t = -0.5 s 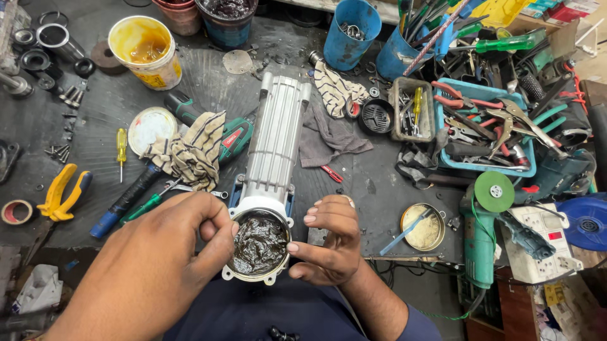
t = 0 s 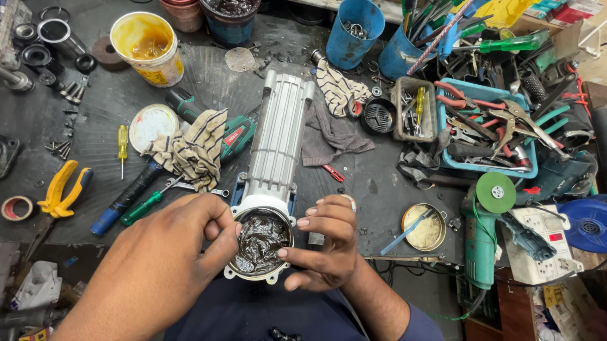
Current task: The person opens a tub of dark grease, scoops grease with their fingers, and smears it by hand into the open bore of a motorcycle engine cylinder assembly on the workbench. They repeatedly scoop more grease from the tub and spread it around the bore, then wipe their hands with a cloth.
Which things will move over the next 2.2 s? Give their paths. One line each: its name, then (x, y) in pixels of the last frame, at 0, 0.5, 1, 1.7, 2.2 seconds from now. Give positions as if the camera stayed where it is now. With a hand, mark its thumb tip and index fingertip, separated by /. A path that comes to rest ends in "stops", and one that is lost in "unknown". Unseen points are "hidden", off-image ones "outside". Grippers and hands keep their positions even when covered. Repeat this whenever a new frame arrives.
left hand: (231, 237)/(217, 232) (234, 235)/(218, 230) (228, 226)/(235, 199) (220, 286)/(248, 197) (209, 305)/(229, 229)
right hand: (282, 291)/(284, 254) (279, 306)/(283, 264) (318, 277)/(294, 208) (316, 292)/(289, 208) (318, 307)/(305, 233)

